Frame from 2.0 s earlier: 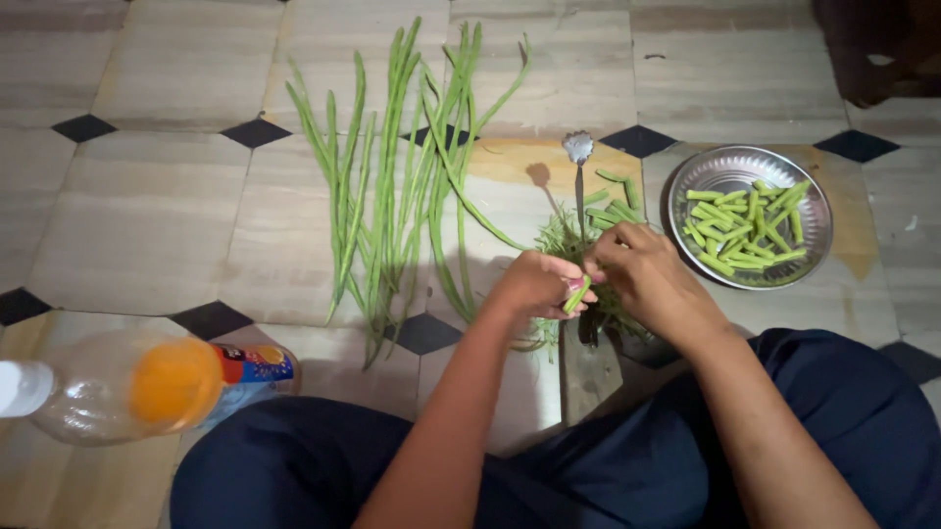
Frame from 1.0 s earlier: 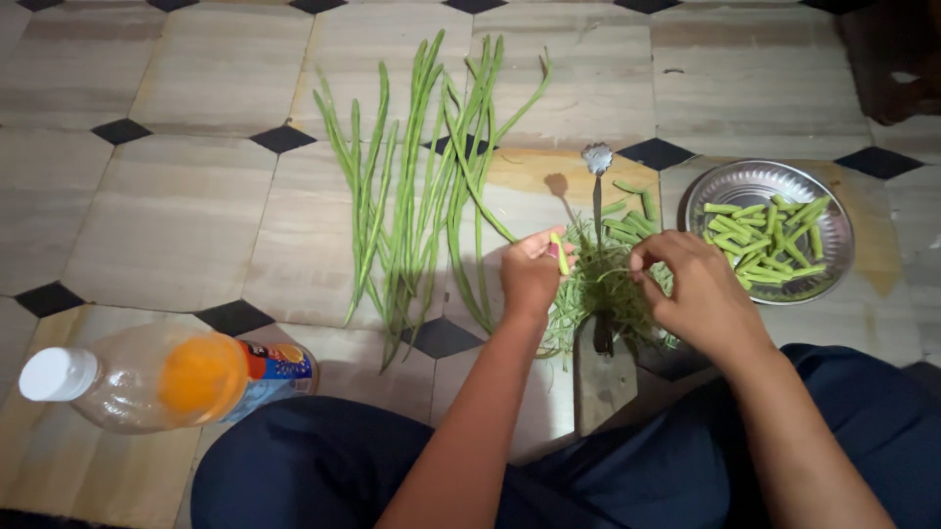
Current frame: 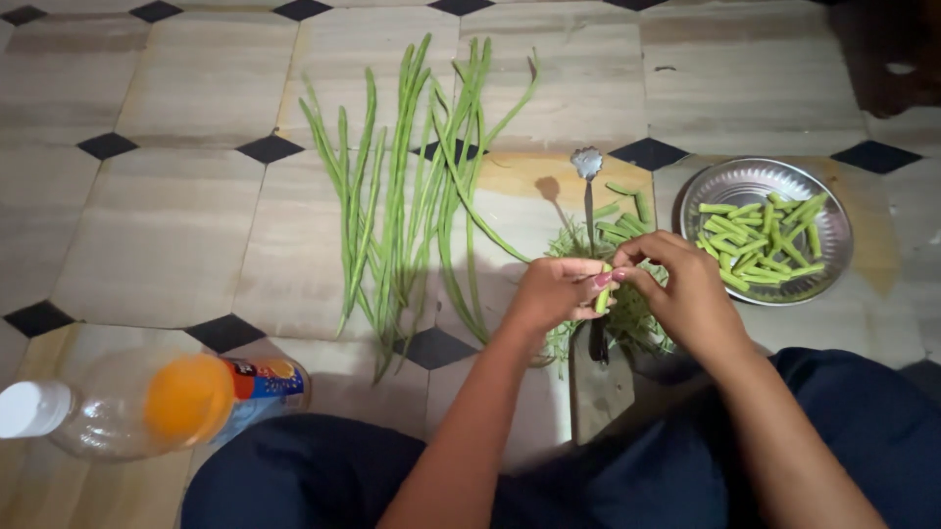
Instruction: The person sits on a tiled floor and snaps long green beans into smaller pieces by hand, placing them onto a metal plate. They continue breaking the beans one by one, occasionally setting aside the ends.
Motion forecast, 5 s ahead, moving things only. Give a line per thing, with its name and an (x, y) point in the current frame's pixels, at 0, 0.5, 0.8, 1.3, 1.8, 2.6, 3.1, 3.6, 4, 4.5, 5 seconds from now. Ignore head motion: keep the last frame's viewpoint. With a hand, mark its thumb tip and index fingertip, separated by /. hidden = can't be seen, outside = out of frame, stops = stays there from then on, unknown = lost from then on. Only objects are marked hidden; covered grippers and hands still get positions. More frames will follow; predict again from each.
short green bean piece: (603, 289) (599, 296) (602, 296) (547, 264) (590, 286) (601, 297) (596, 297) (574, 272) (566, 267) (595, 283) (595, 293)
left hand: (607, 277)/(613, 271) (603, 278)/(609, 279) (598, 279)/(603, 281) (537, 252)/(545, 244) (590, 271)/(594, 268) (601, 279)/(602, 276) (598, 277)/(604, 279) (564, 257)/(573, 252) (566, 253)/(575, 247) (593, 267)/(597, 267) (594, 278)/(601, 274)
right hand: (620, 272)/(622, 257) (625, 280)/(615, 264) (625, 289)/(614, 274) (634, 305)/(626, 288) (615, 277)/(615, 257) (617, 280)/(617, 264) (620, 293)/(609, 275) (628, 290)/(615, 276) (624, 277)/(622, 255) (607, 269)/(609, 252) (607, 280)/(614, 260)

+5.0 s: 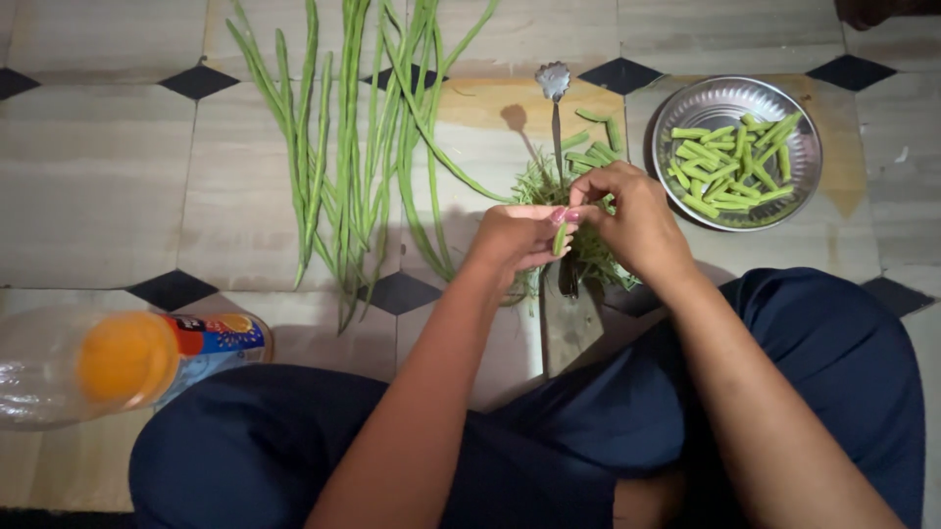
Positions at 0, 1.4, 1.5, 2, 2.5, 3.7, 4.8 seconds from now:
short green bean piece: (560, 234) (553, 232) (553, 234) (560, 240) (541, 224) (557, 195) (603, 233)
left hand: (559, 218)/(567, 214) (550, 213)/(557, 212) (551, 212)/(556, 215) (559, 219)/(563, 224) (541, 212)/(548, 207) (567, 197)/(555, 194) (603, 230)/(605, 222)
right hand: (572, 218)/(579, 197) (561, 219)/(561, 203) (561, 223)/(561, 205) (578, 220)/(569, 210) (557, 232)/(543, 201) (585, 231)/(583, 216) (643, 217)/(645, 201)

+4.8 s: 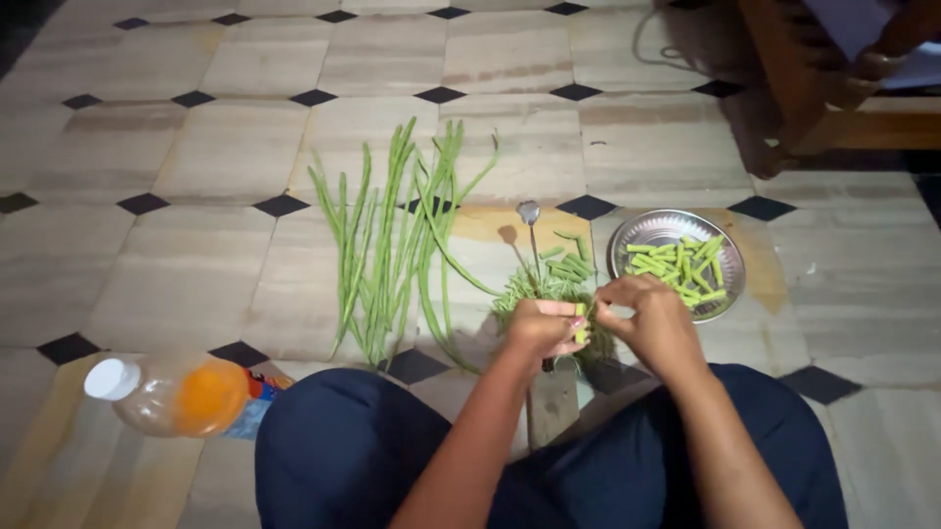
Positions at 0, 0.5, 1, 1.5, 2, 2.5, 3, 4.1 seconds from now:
short green bean piece: (579, 322) (552, 306) (536, 281) (531, 283) (535, 293) (526, 290) (531, 289) (545, 300)
left hand: (579, 320)/(581, 312) (552, 308)/(563, 297) (532, 284)/(534, 267) (532, 280)/(531, 270) (538, 290)/(545, 279) (527, 285)/(533, 274) (533, 285)/(531, 278) (541, 298)/(551, 285)
right hand: (598, 310)/(600, 297) (604, 292)/(603, 284) (553, 304)/(555, 293) (544, 307)/(545, 297) (543, 326)/(548, 308) (544, 317)/(542, 302) (547, 314)/(548, 302) (561, 301)/(564, 289)

